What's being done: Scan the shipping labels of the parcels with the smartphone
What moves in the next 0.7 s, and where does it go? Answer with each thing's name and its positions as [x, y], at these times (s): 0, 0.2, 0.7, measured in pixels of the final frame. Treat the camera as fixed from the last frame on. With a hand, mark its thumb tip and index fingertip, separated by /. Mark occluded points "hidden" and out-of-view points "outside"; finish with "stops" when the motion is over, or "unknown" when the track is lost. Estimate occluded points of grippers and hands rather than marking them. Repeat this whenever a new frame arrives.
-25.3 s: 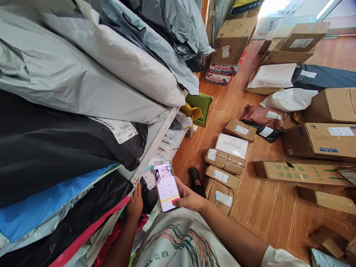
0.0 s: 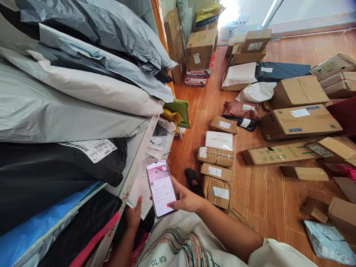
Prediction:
smartphone: [161, 188] [161, 188] [171, 174]
left hand: [140, 197]/[141, 198] [140, 197]/[140, 199] [141, 196]/[140, 208]
right hand: [168, 210]/[159, 177] [168, 210]/[159, 176] [174, 192]/[169, 167]

